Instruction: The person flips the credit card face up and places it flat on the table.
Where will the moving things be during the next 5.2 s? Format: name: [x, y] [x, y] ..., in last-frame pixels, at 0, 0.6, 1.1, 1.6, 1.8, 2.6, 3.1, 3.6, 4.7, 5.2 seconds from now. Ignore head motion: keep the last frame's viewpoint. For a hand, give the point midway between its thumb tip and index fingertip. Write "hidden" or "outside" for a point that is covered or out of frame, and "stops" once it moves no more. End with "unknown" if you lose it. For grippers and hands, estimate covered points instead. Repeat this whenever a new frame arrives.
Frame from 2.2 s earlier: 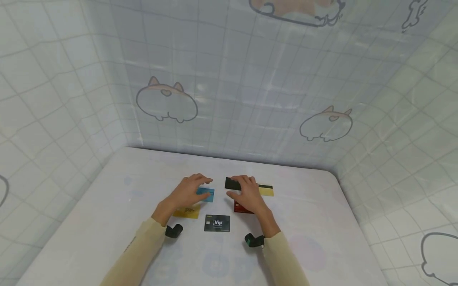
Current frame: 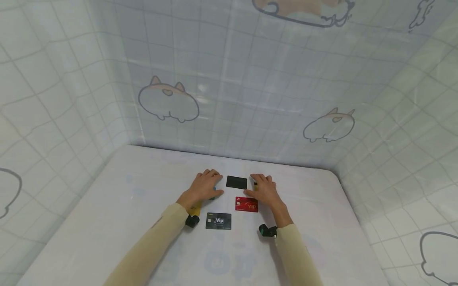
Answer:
left hand: [216, 185] [220, 184] [223, 184] [223, 186] [224, 188] [224, 188] [226, 185] [227, 183] [228, 178] [229, 178]

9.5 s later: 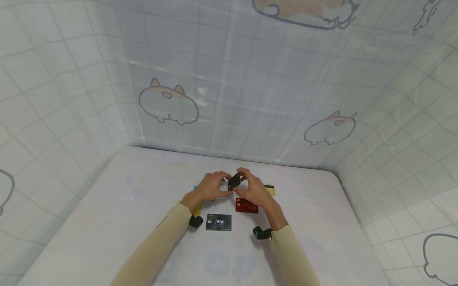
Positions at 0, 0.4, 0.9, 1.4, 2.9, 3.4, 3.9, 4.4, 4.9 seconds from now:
plain black credit card: [234, 181] [234, 182] [233, 184] [234, 185] [234, 193] [234, 192] [234, 189] [234, 193] [232, 198]
left hand: [225, 187] [223, 186] [222, 185] [221, 187] [220, 196] [219, 194] [220, 189] [219, 194] [216, 199]
right hand: [229, 180] [231, 181] [233, 185] [233, 187] [231, 196] unknown

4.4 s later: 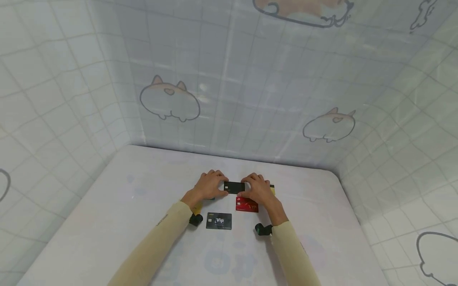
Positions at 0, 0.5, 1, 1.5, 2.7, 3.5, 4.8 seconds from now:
plain black credit card: [235, 188] [228, 194] [228, 186] stops
left hand: [222, 188] [218, 193] [218, 191] [224, 186] [243, 184] [246, 189] [249, 191]
right hand: [234, 189] [231, 194] [234, 193] [244, 191] [259, 186] [263, 188] [263, 191]

